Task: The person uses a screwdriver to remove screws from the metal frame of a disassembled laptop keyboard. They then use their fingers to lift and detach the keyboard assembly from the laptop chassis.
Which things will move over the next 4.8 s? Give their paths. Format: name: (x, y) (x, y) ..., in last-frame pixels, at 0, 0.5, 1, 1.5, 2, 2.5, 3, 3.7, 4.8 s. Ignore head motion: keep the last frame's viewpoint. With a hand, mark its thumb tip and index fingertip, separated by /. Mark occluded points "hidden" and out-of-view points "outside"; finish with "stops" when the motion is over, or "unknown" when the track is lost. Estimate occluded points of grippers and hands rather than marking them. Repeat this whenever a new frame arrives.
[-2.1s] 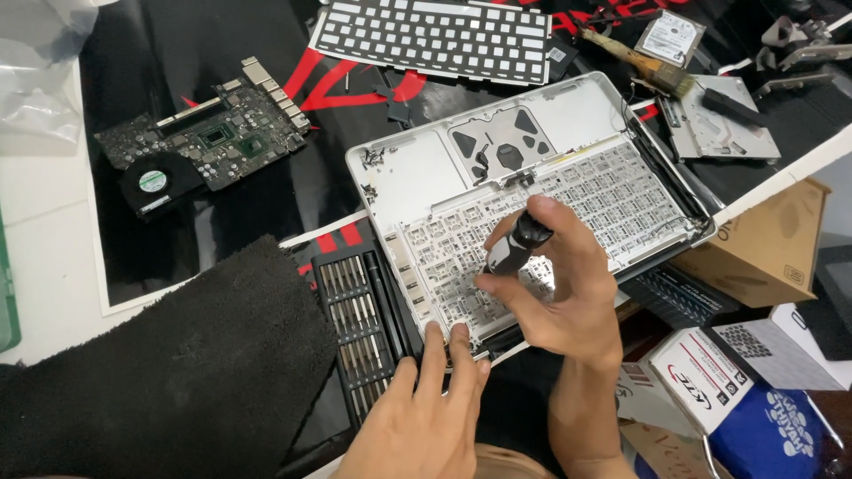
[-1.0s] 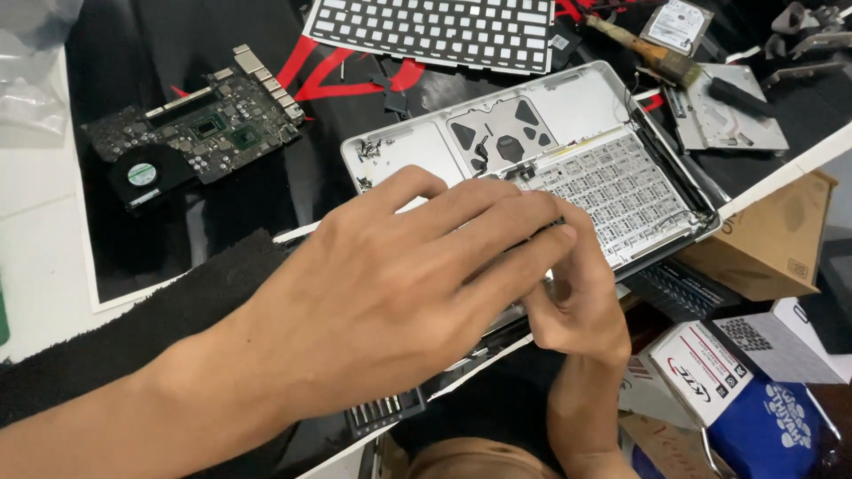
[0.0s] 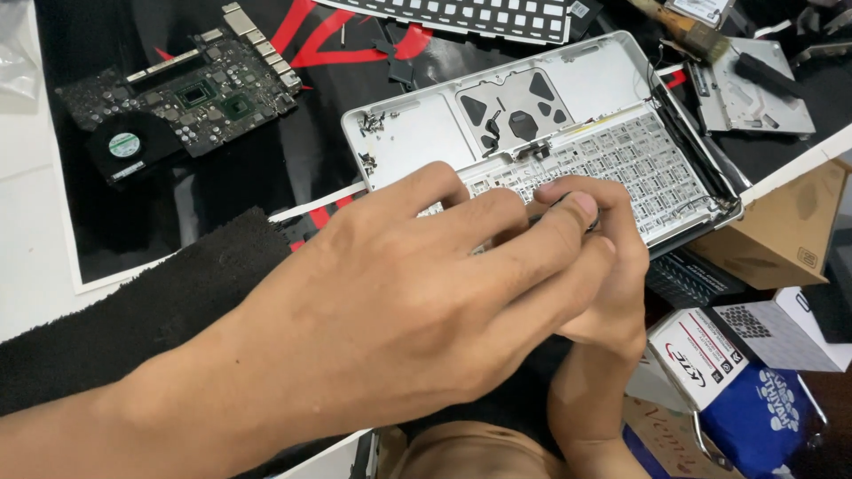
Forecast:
black and white screwdriver: (554, 212) (547, 210) (536, 213) (533, 206) (538, 211) (545, 223) (545, 226) (557, 193) (557, 195)
left hand: (548, 264)/(585, 231) (537, 258)/(563, 233) (534, 262)/(573, 216) (536, 257)/(562, 216) (544, 274)/(547, 248) (554, 287)/(560, 253) (549, 279)/(535, 278) (529, 265)/(565, 226) (530, 259)/(571, 222)
right hand: (511, 268)/(549, 201) (537, 248)/(543, 199) (554, 210)/(550, 203) (544, 286)/(536, 206) (523, 218)/(530, 178) (518, 239)/(529, 193) (528, 221)/(552, 159) (506, 281)/(528, 188) (512, 273)/(545, 180)

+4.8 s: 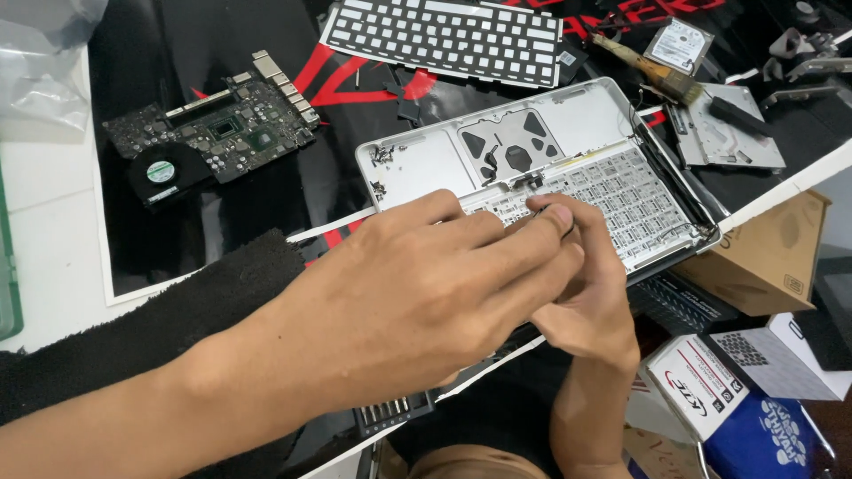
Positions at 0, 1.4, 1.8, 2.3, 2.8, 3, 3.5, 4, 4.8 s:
black and white screwdriver: (549, 221) (535, 226) (534, 231) (541, 227) (548, 224) (554, 235) (555, 237) (560, 235) (569, 232)
left hand: (526, 272)/(559, 241) (538, 281)/(545, 255) (541, 286)/(547, 257) (528, 273)/(566, 236) (536, 233)/(576, 216) (539, 238)/(572, 233) (539, 233)/(570, 232) (529, 238)/(554, 243) (529, 228)/(603, 225)
right hand: (512, 291)/(539, 209) (517, 283)/(543, 200) (525, 280)/(548, 188) (524, 282)/(542, 204) (503, 280)/(524, 227) (520, 280)/(525, 224) (521, 287)/(532, 222) (526, 279)/(546, 276) (537, 261)/(557, 244)

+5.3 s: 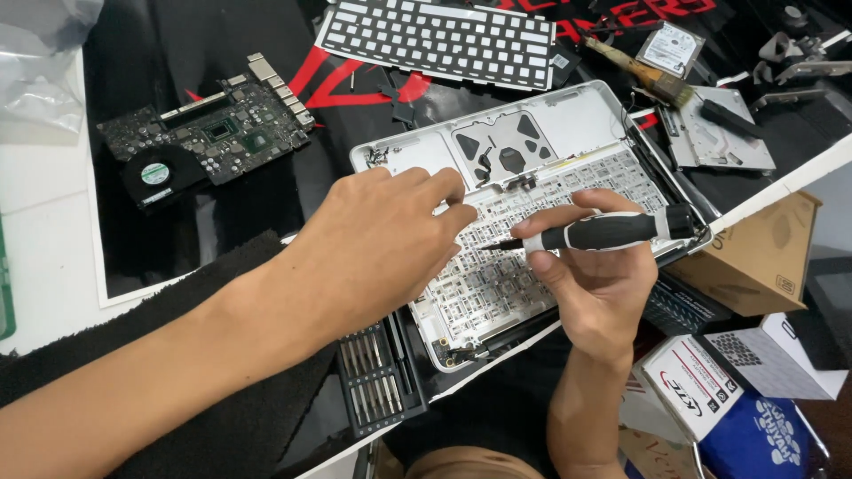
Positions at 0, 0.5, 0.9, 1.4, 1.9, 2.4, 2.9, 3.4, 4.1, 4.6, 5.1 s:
black and white screwdriver: (596, 233) (596, 234) (593, 235) (602, 239) (627, 247) (571, 268) (570, 276) (575, 266) (587, 254) (585, 254) (545, 291)
left hand: (453, 235)/(462, 216) (469, 259)/(462, 245) (454, 244)/(455, 253) (474, 245)/(454, 248) (493, 240)/(485, 237) (508, 256)/(512, 259) (504, 253)/(516, 259) (504, 256)/(516, 253) (494, 255)/(511, 250) (492, 253)/(517, 243) (494, 250)/(529, 254)
right hand: (535, 254)/(576, 198) (532, 257)/(572, 200) (531, 258)/(571, 203) (540, 255)/(580, 204) (563, 250)/(579, 224) (518, 258)/(516, 237) (512, 255)/(516, 244) (515, 252)/(517, 244) (514, 249)/(523, 243) (511, 246)/(523, 238) (517, 234)/(509, 225)

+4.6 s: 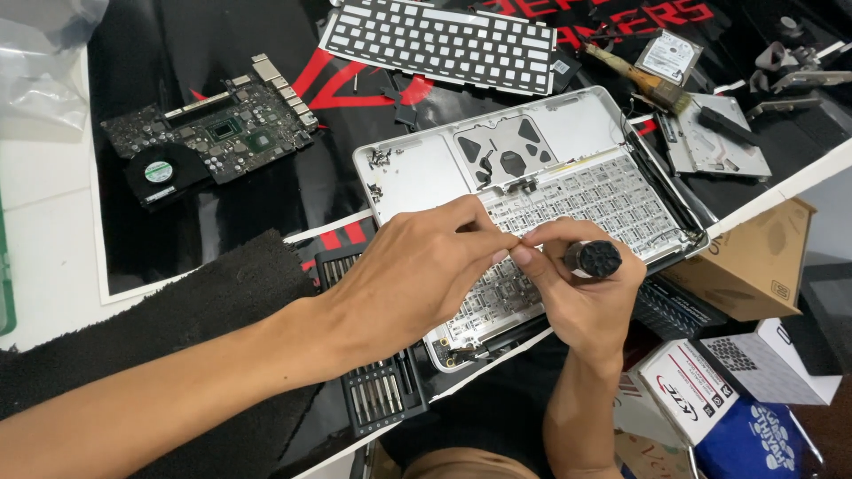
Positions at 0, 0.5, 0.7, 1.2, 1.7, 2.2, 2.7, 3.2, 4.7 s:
black and white screwdriver: (586, 258) (546, 293) (531, 288) (529, 265) (595, 122) (579, 85) (570, 91) (567, 95) (571, 83)
left hand: (494, 256)/(519, 246) (497, 252)/(531, 257) (499, 246)/(518, 267) (512, 226)/(541, 212) (540, 292)/(552, 238) (523, 375)/(554, 300) (515, 365)/(553, 298) stops
right hand: (513, 249)/(525, 241) (519, 237)/(511, 228) (512, 232)/(508, 224) (530, 201)/(533, 199) (584, 98)/(574, 98) (566, 101)/(572, 83) (572, 108)/(574, 84) (572, 109)/(569, 89) (571, 97)/(574, 86)

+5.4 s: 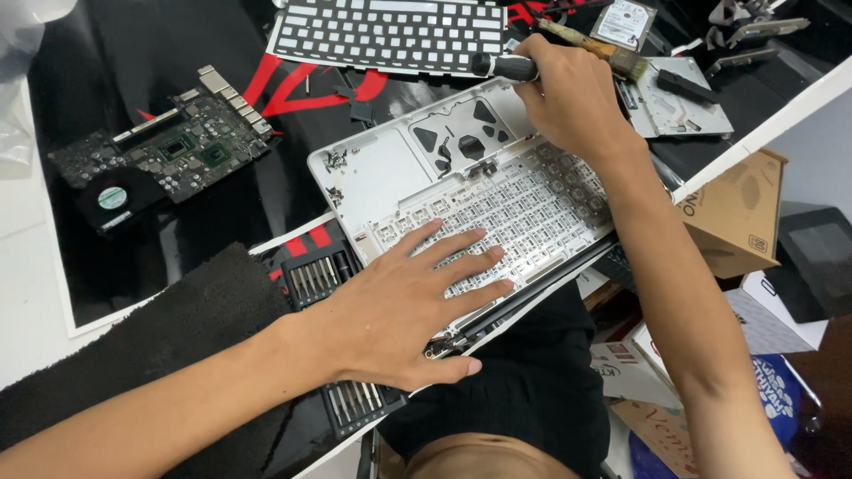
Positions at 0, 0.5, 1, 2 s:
black and white screwdriver: (514, 67) (509, 80) (553, 142) (511, 329)
left hand: (480, 368)/(512, 286) (469, 376)/(502, 299) (442, 251)/(451, 237) (404, 205)/(413, 195)
right hand: (522, 77)/(519, 60) (523, 86)/(514, 68) (548, 157)/(520, 138) (520, 304)/(498, 287)

